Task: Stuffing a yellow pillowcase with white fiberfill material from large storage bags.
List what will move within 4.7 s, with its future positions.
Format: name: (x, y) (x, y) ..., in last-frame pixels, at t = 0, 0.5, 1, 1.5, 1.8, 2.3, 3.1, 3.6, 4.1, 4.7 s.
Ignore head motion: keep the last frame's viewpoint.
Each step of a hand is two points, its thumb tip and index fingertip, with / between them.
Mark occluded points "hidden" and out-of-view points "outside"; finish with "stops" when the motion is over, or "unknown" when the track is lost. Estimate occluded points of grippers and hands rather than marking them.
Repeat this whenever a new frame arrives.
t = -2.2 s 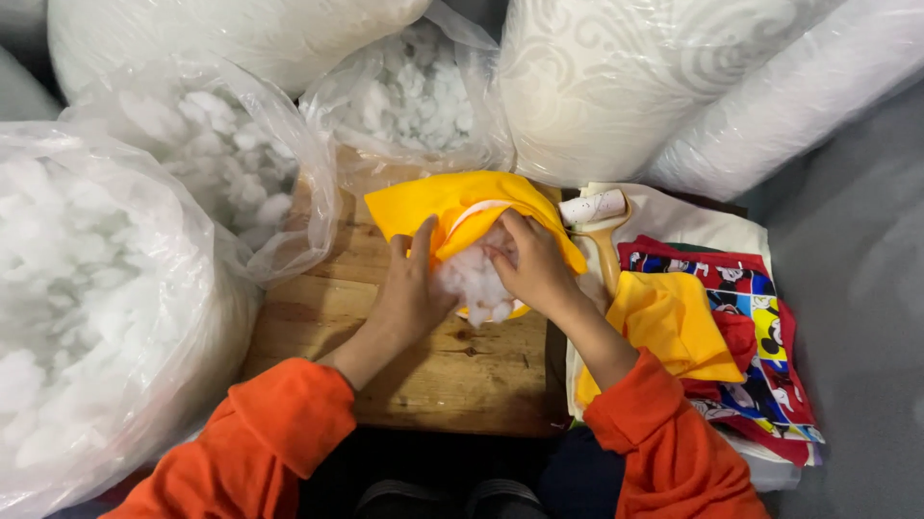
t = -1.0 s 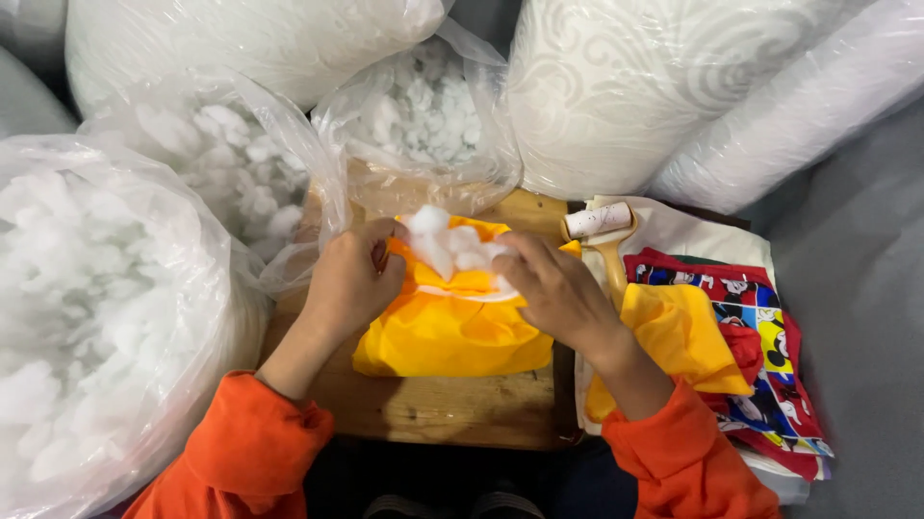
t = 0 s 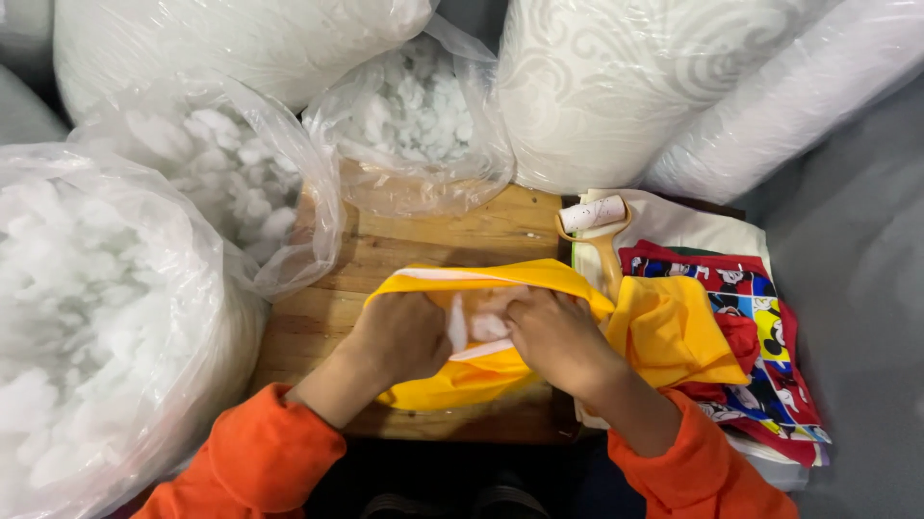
yellow zippered pillowcase: (476, 332) (469, 287) (453, 306) (474, 260) (486, 244) (447, 348) (464, 254) (464, 253) (460, 276) (455, 268)
left hand: (447, 336)/(423, 337) (447, 282)/(453, 256) (461, 281)/(467, 265) (481, 343)/(465, 297) (461, 282)/(466, 278) (448, 286)/(446, 300) (440, 297)/(446, 289) (430, 277)/(418, 249) (394, 255)/(415, 219) (430, 252)/(422, 255)
right hand: (505, 323)/(509, 328) (513, 307)/(510, 293) (473, 350)/(475, 294) (514, 256)/(525, 245) (510, 254)/(511, 241) (519, 316)/(483, 272) (552, 245)/(566, 236) (522, 268)/(534, 260) (481, 278)/(454, 268) (473, 281)/(499, 269)

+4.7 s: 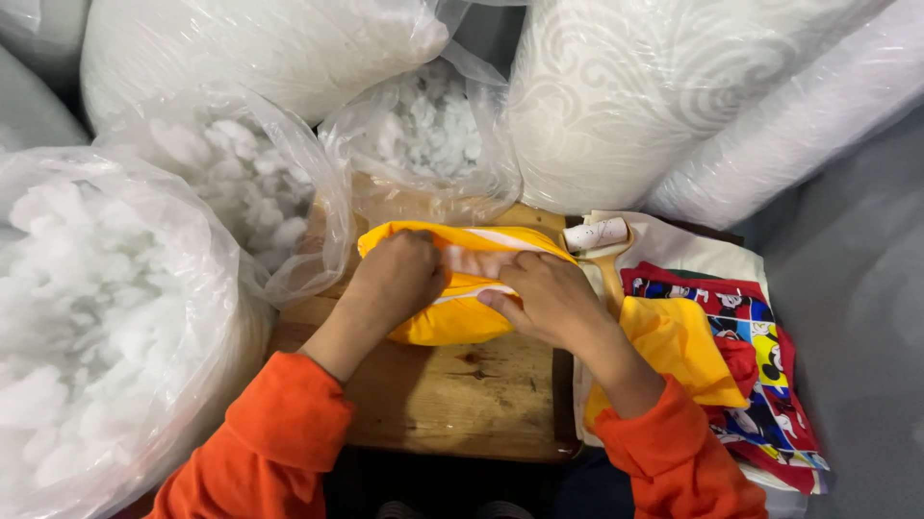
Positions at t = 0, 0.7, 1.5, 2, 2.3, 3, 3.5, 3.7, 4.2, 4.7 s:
yellow zippered pillowcase: (462, 283) (461, 267) (468, 272) (465, 264) (462, 264) (450, 279) (462, 251) (456, 245) (456, 272) (460, 269)
left hand: (437, 266)/(429, 269) (446, 269)/(472, 233) (452, 268)/(456, 240) (444, 267)/(446, 247) (445, 268)/(445, 245) (438, 340)/(457, 275) (462, 282)/(456, 259) (440, 316)/(444, 281) (446, 315)/(450, 322) (452, 299)/(443, 284)
right hand: (480, 295)/(504, 285) (487, 306)/(483, 251) (519, 262)/(516, 245) (526, 259)/(521, 249) (519, 258)/(517, 242) (476, 333)/(464, 286) (502, 266)/(500, 242) (489, 288)/(483, 264) (483, 294)/(468, 264) (484, 296)/(475, 280)

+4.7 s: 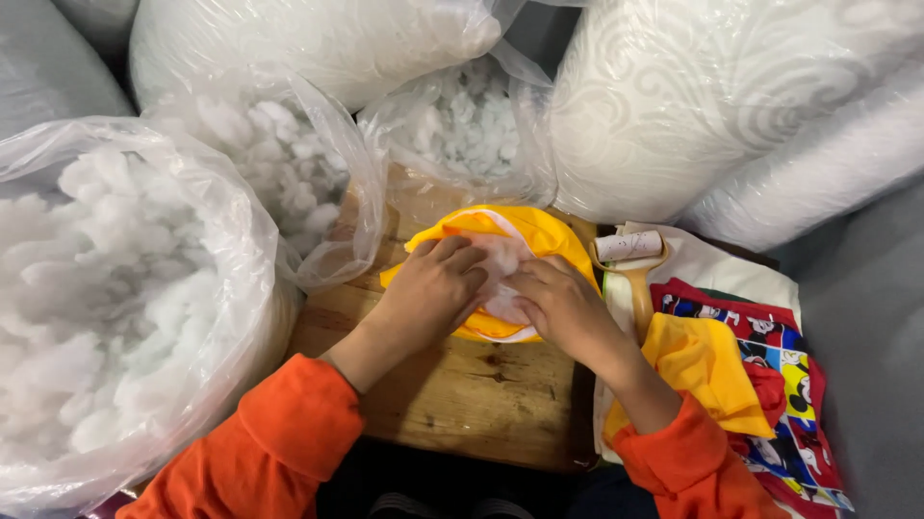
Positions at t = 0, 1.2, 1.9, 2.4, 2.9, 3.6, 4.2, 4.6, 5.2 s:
yellow zippered pillowcase: (494, 271) (501, 255) (506, 252) (506, 252) (506, 252) (504, 313) (486, 267) (504, 307) (503, 280)
handful of white fiberfill: hidden hidden (466, 141) (461, 124) (474, 83) (589, 195) (513, 318) (503, 310) (493, 282)
left hand: (482, 301)/(474, 285) (475, 187)/(466, 180) (461, 183)/(450, 137) (477, 138)/(479, 140) (538, 104)/(544, 106) (461, 355)/(518, 283) (463, 293)/(495, 243) (484, 291)/(499, 262) (484, 334)/(498, 283)
right hand: (515, 301)/(507, 284) (541, 177)/(527, 168) (474, 185)/(466, 130) (471, 158)/(476, 153) (518, 125)/(513, 120) (599, 234)/(615, 216) (519, 333)/(528, 321) (525, 334)/(533, 314) (521, 312)/(513, 296)

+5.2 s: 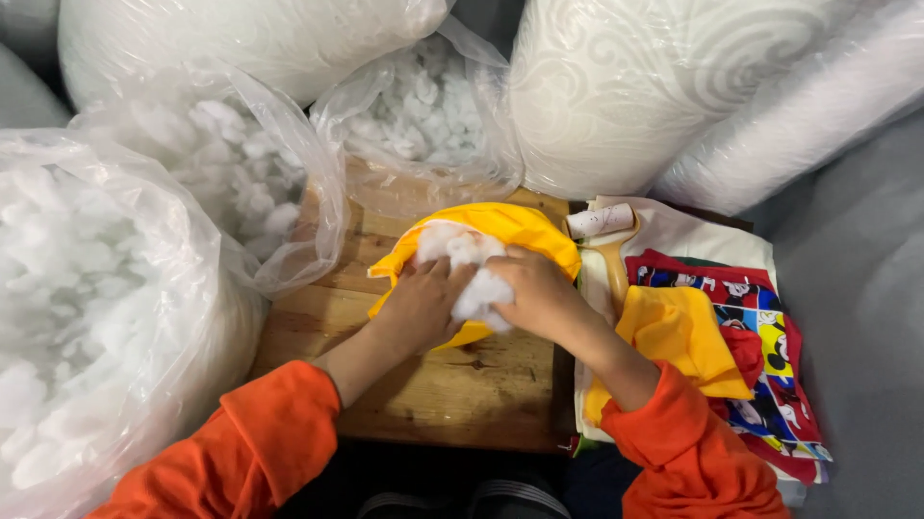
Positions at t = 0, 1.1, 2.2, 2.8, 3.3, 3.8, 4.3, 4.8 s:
yellow zippered pillowcase: (476, 267) (466, 264) (467, 282) (494, 286) (482, 286) (487, 298) (484, 292) (475, 285)
handful of white fiberfill: (465, 270) (477, 274) (460, 292) (481, 278) (481, 293) (482, 301) (510, 304) (490, 297)
left hand: (460, 323)/(471, 270) (462, 325)/(496, 272) (440, 293)/(472, 266) (434, 278)/(425, 258) (477, 297)/(487, 248) (428, 279)/(443, 284) (506, 323)/(511, 317) (433, 300)/(422, 302)
right hand: (495, 298)/(486, 282) (474, 392)/(503, 338) (475, 301)/(455, 295) (462, 305)/(498, 278) (481, 304)/(478, 262) (509, 300)/(512, 315) (521, 312)/(502, 282) (517, 372)/(532, 317)

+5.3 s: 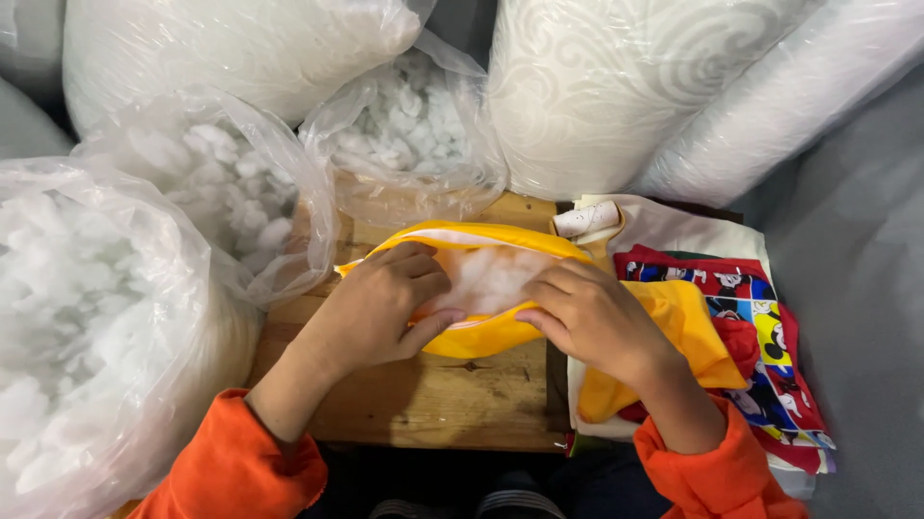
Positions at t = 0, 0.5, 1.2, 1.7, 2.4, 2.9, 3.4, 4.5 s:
yellow zippered pillowcase: (474, 288) (454, 272) (453, 273) (461, 302) (432, 262) (482, 265) (493, 288) (482, 295)
handful of white fiberfill: (484, 281) (463, 263) hidden hidden hidden hidden hidden hidden
left hand: (457, 315)/(444, 294) (423, 314)/(412, 295) (383, 258)/(387, 250) (391, 286)/(359, 309) (289, 206)/(311, 227) (399, 260)/(372, 211) (442, 301)/(427, 298) (418, 317)/(422, 316)
right hand: (517, 313)/(525, 300) (494, 304)/(516, 292) (516, 297)/(542, 295) (603, 256)/(594, 249) (578, 219)/(591, 211) (628, 222)/(624, 215) (468, 344)/(470, 332) (514, 312)/(512, 328)

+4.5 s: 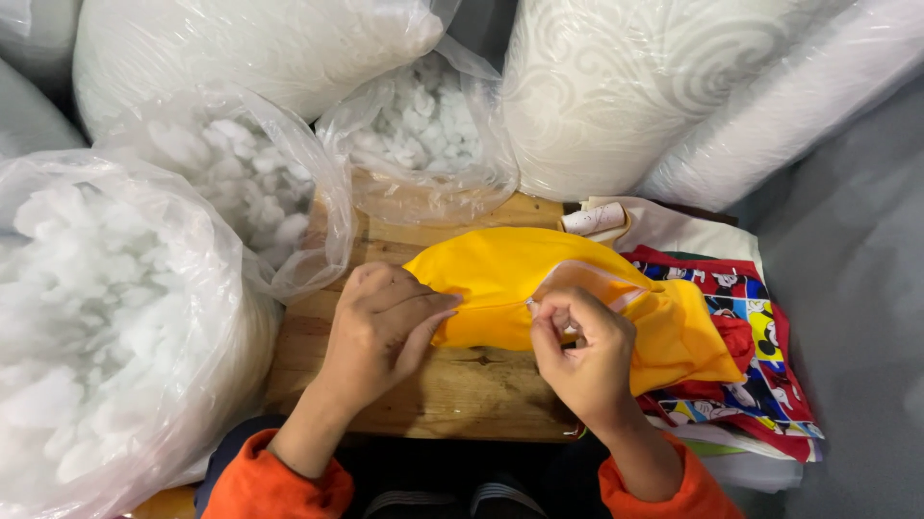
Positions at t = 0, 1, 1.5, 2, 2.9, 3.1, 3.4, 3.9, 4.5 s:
yellow zippered pillowcase: (513, 288) (441, 271) (468, 308) (469, 302) (468, 311) (470, 311) (469, 311) stops
left hand: (453, 308)/(456, 307) (408, 291)/(419, 282) (357, 353)/(377, 367) (463, 324)/(464, 291) (472, 319)/(465, 269) (470, 317)/(460, 268) (463, 320)/(455, 268) (440, 287)/(454, 232) (408, 297)/(412, 249)
right hand: (541, 305)/(540, 319) (480, 373)/(484, 262) (531, 413)/(503, 352) (472, 321)/(473, 288) (487, 304)/(496, 255) (473, 295)/(473, 251) (468, 311)/(474, 265) (469, 295)/(474, 254) (452, 312)/(452, 259)

